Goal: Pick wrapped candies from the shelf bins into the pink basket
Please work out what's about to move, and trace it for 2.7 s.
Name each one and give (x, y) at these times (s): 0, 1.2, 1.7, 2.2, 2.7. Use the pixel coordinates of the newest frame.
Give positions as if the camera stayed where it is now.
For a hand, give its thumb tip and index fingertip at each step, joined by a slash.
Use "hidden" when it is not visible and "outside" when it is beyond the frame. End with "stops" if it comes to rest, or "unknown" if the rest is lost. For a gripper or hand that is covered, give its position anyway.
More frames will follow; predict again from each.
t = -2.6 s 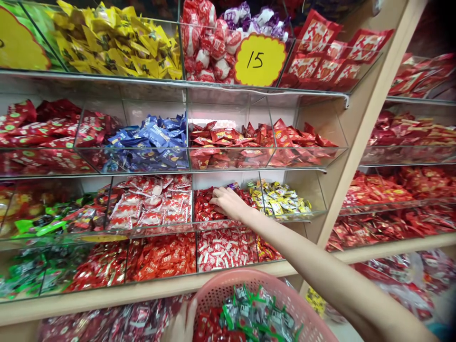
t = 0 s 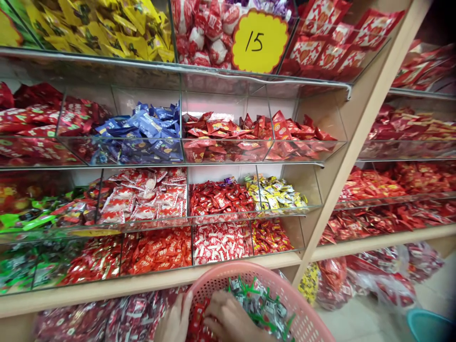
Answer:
pink plastic basket: (251, 312) (252, 312) (255, 327) (259, 335) (259, 337)
small red wrapped candy: hidden (218, 196) (227, 211) (201, 336) hidden
right hand: (206, 321)/(207, 320) (215, 200)/(220, 191) (222, 216)/(226, 208) outside/(201, 330) outside/(197, 340)

